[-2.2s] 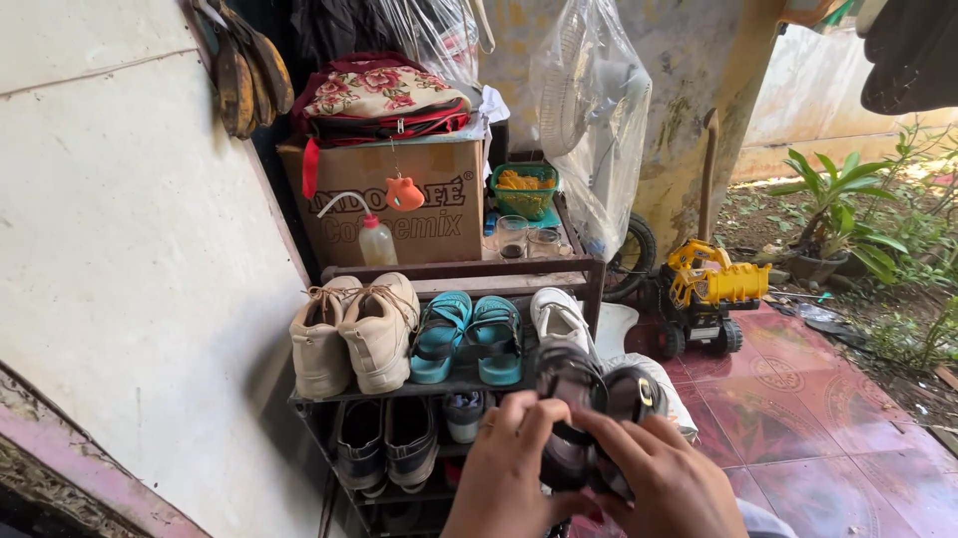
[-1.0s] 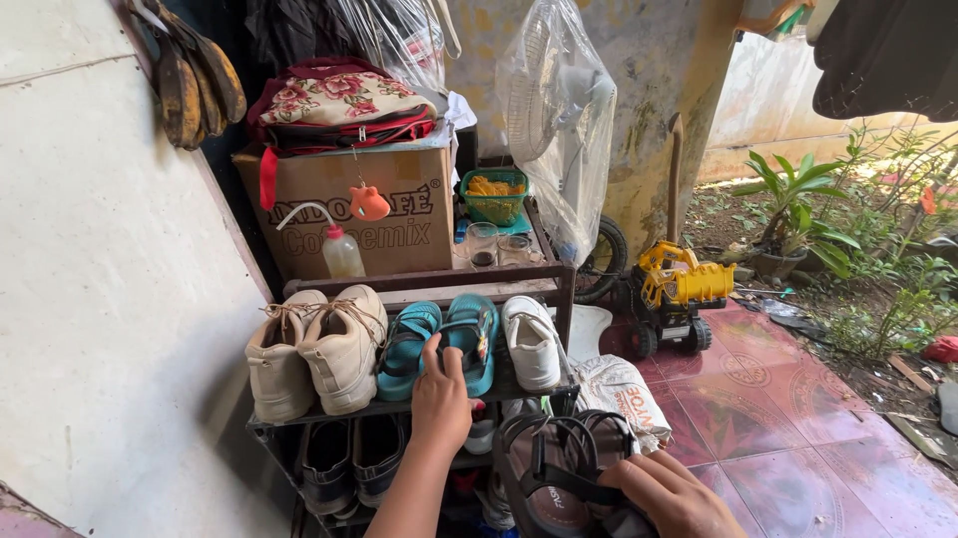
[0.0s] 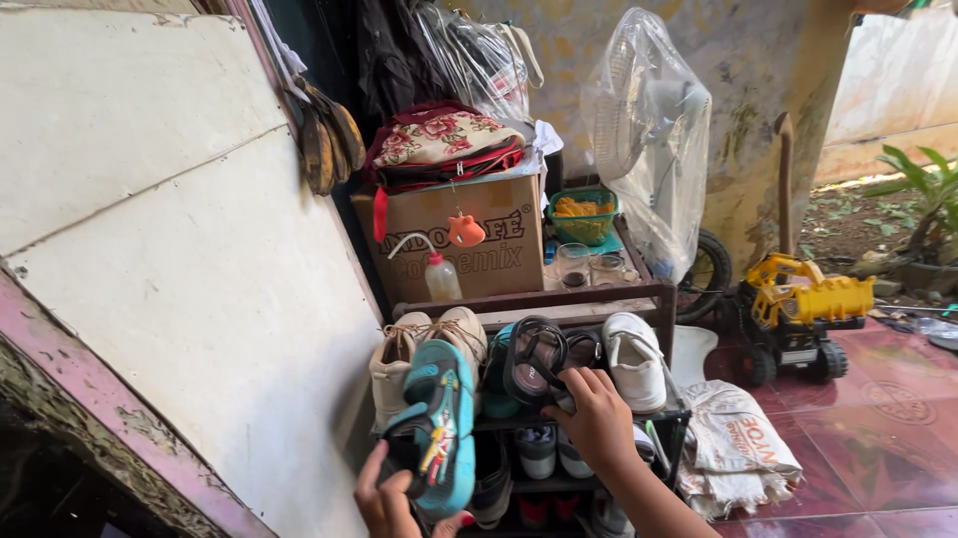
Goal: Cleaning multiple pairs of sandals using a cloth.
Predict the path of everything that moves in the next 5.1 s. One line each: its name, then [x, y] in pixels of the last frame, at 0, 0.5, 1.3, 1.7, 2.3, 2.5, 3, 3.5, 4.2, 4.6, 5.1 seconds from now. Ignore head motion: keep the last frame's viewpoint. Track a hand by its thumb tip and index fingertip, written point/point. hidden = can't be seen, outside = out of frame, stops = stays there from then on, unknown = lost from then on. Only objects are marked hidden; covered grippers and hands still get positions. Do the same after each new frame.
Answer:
teal sandal: [436, 426] [479, 416] [613, 404] [667, 472] [636, 460] [629, 461] [625, 473] [621, 469] [646, 500] [660, 508] [631, 459]
folded grey cloth: [563, 400] [593, 410] [668, 493] [725, 507] [679, 508] [749, 466] [749, 482] [686, 489] [735, 479] [711, 491] [719, 516]
left hand: [469, 507]/[408, 475] [503, 499]/[465, 462] [621, 503]/[543, 427] outside/[589, 490] [620, 525]/[557, 486] [622, 531]/[554, 487] [609, 536]/[541, 491] [632, 524]/[560, 495] outside outside [560, 483]/[588, 465]
right hand: [547, 414]/[562, 380] [569, 419]/[590, 367] [686, 454]/[695, 431] [711, 467]/[718, 440] [671, 502]/[669, 466] [738, 474]/[741, 431] [735, 479]/[742, 441] [689, 512]/[671, 462] [724, 481]/[709, 446] [717, 494]/[703, 455] [727, 470]/[731, 442]

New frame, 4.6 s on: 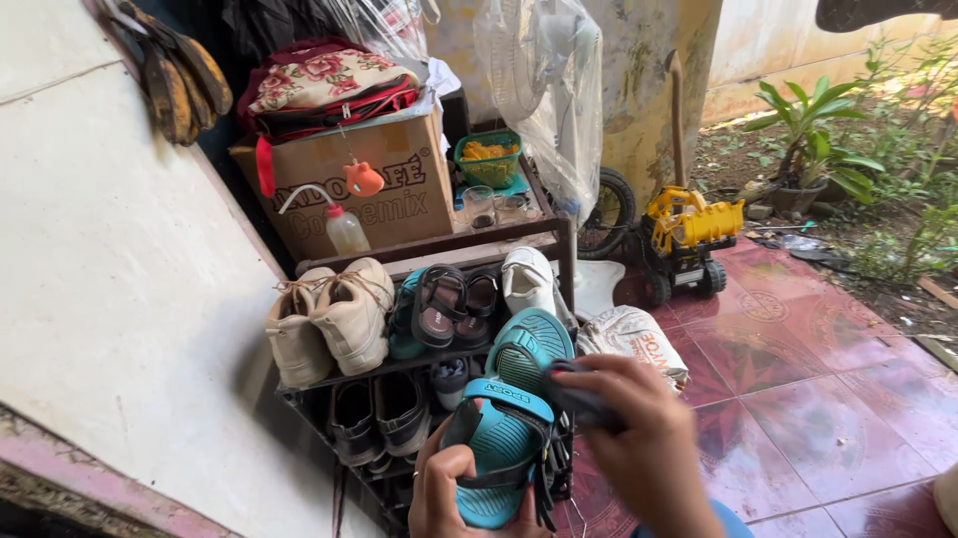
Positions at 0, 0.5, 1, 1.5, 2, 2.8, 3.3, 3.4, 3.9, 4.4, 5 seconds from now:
teal sandal: [509, 418] [505, 382] [515, 371] [501, 358] [585, 307] [632, 313] [599, 337] [591, 350] [621, 352] [614, 340] [598, 352]
folded grey cloth: [584, 400] [603, 423] [615, 401] [580, 466] [630, 431] [656, 390] hidden hidden hidden hidden hidden
left hand: [532, 474]/[469, 473] [456, 419]/[487, 398] [487, 405]/[488, 389] [534, 412]/[450, 379] [609, 412]/[520, 334] [519, 410]/[514, 381] [501, 406]/[494, 379] [501, 406]/[491, 377] [491, 408]/[477, 378] [486, 405]/[473, 378] [482, 407]/[449, 365]
right hand: [591, 402]/[575, 369] [608, 382]/[612, 356] [618, 381]/[609, 354] [548, 438]/[536, 434] [603, 382]/[608, 372] [641, 380]/[660, 358] [622, 387]/[645, 366] [620, 402]/[639, 382] [636, 405]/[656, 393] [622, 397]/[643, 383] [625, 399]/[644, 388]

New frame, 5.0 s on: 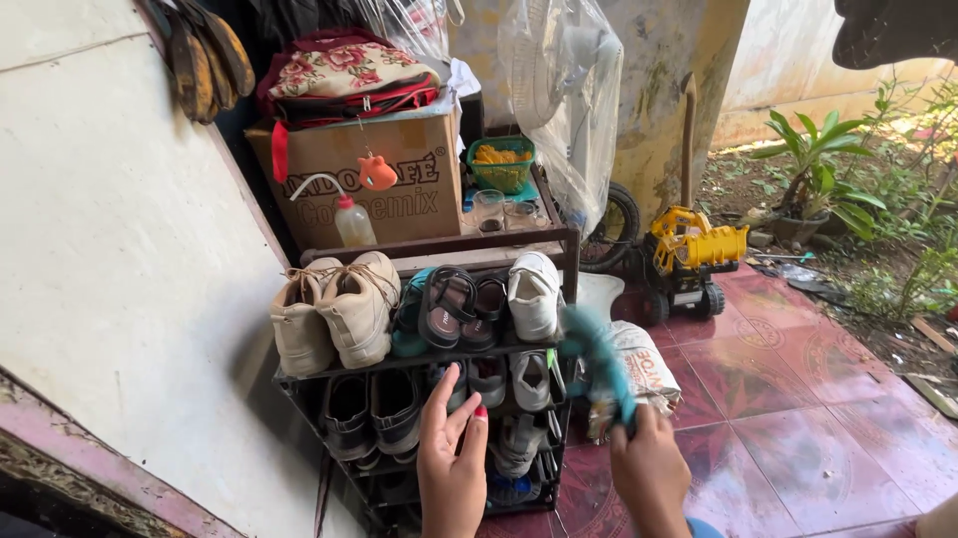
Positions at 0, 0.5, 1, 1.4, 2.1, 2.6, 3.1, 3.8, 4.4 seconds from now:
teal sandal: [599, 366] [605, 377] [577, 356] [548, 371] [442, 388] [418, 404] [448, 403] [439, 403] [465, 413]
folded grey cloth: hidden hidden [638, 493] [626, 505] [591, 420] [603, 404] [605, 406] [584, 407] [546, 422]
left hand: [482, 415]/[451, 370] [479, 423]/[444, 372] [463, 445]/[444, 381] [503, 416]/[481, 371] [486, 410]/[414, 394] [387, 418]/[421, 382] [450, 407]/[447, 386] [452, 403]/[413, 402] [485, 411]/[439, 405]
right hand: [623, 416]/[643, 406] [633, 431]/[653, 415] [616, 425]/[603, 408] [610, 434]/[590, 443] [577, 434]/[578, 397] [601, 414]/[588, 383] [560, 455]/[539, 422] [575, 425]/[564, 389] [558, 441]/[534, 407]

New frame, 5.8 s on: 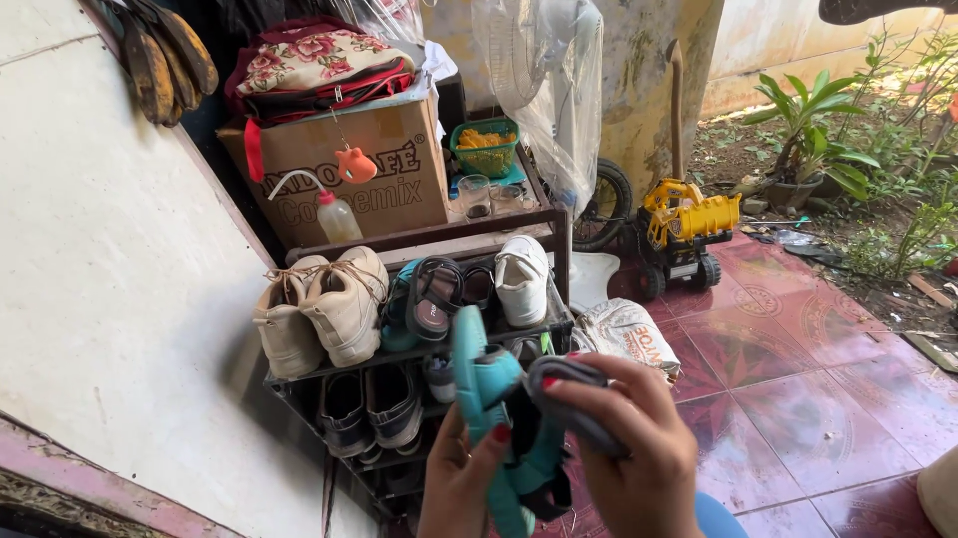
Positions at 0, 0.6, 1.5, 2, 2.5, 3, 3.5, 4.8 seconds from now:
teal sandal: [501, 418] [536, 441] [565, 452] [505, 419] [486, 415] [427, 400] [418, 435] [367, 433]
folded grey cloth: [572, 400] [573, 407] [616, 369] [606, 392] [583, 422] [582, 400] [504, 446] [583, 475]
left hand: [501, 430]/[487, 384] [540, 443]/[510, 395] [557, 481]/[553, 426] [438, 416]/[523, 394] [428, 403]/[498, 380] [371, 414]/[433, 368] [358, 454]/[427, 395] [338, 457]/[320, 417]
right hand: [580, 420]/[561, 380] [573, 426]/[562, 395] [613, 383]/[594, 334] [611, 393]/[591, 358] [583, 437]/[556, 407] [578, 418]/[556, 383] [506, 486]/[468, 458] [607, 509]/[544, 470]

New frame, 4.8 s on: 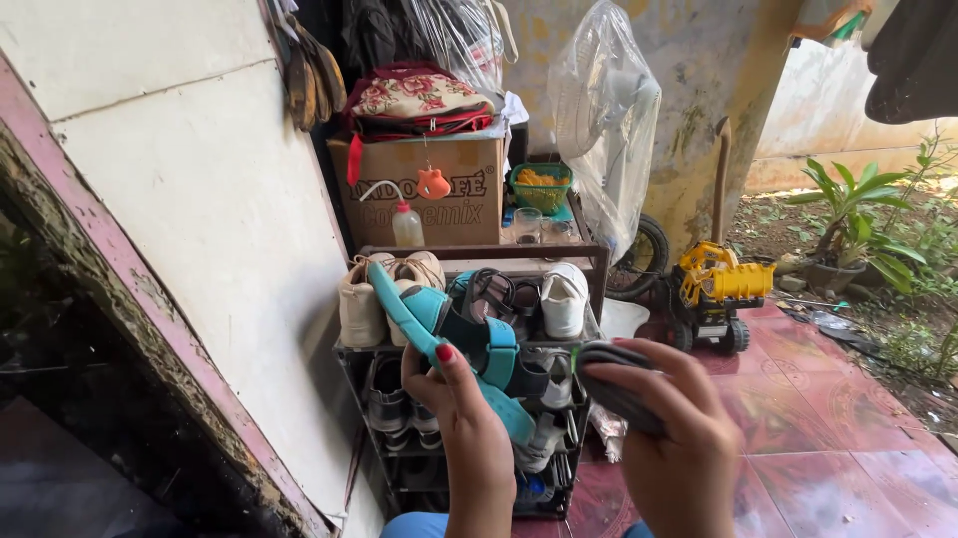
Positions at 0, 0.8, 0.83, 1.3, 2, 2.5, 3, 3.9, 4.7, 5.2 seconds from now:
teal sandal: [457, 350] [446, 341] [446, 341] [466, 351] [489, 367] [497, 367] [451, 373] [443, 337] [467, 380] [462, 365]
folded grey cloth: [617, 383] [561, 400] [568, 393] [548, 379] [558, 388] [595, 379] [575, 406] [631, 402] [577, 411] [579, 417]
left hand: [443, 353]/[418, 338] [444, 362]/[409, 336] [439, 363]/[411, 338] [432, 366]/[484, 338] [447, 376]/[488, 352] [453, 364]/[518, 343] [414, 376]/[442, 346] [414, 346]/[410, 325] [439, 394]/[474, 363] [487, 374]/[476, 357]
right hand: [630, 413]/[591, 371] [564, 409]/[548, 374] [572, 405]/[555, 371] [559, 402]/[536, 371] [566, 416]/[540, 377] [600, 396]/[580, 354] [585, 431]/[550, 397] [572, 422]/[540, 398] [576, 410]/[572, 370] [587, 407]/[585, 363]

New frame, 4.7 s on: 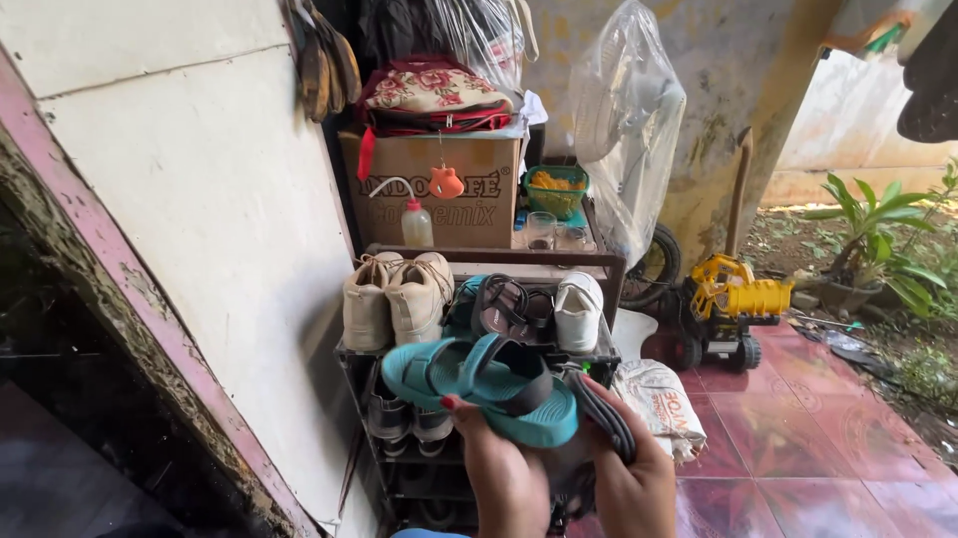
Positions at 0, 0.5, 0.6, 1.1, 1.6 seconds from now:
teal sandal: [479, 389] [474, 374] [471, 378] [477, 399] [500, 400]
folded grey cloth: [599, 430] [600, 437] [619, 433] [621, 410] [626, 410]
left hand: [449, 404]/[486, 369] [502, 385]/[489, 365] [509, 387]/[471, 366] [532, 399]/[479, 388] [534, 402]/[488, 382]
right hand: [596, 429]/[595, 386] [609, 426]/[608, 378] [630, 417]/[632, 375] [619, 428]/[607, 383] [623, 429]/[612, 381]

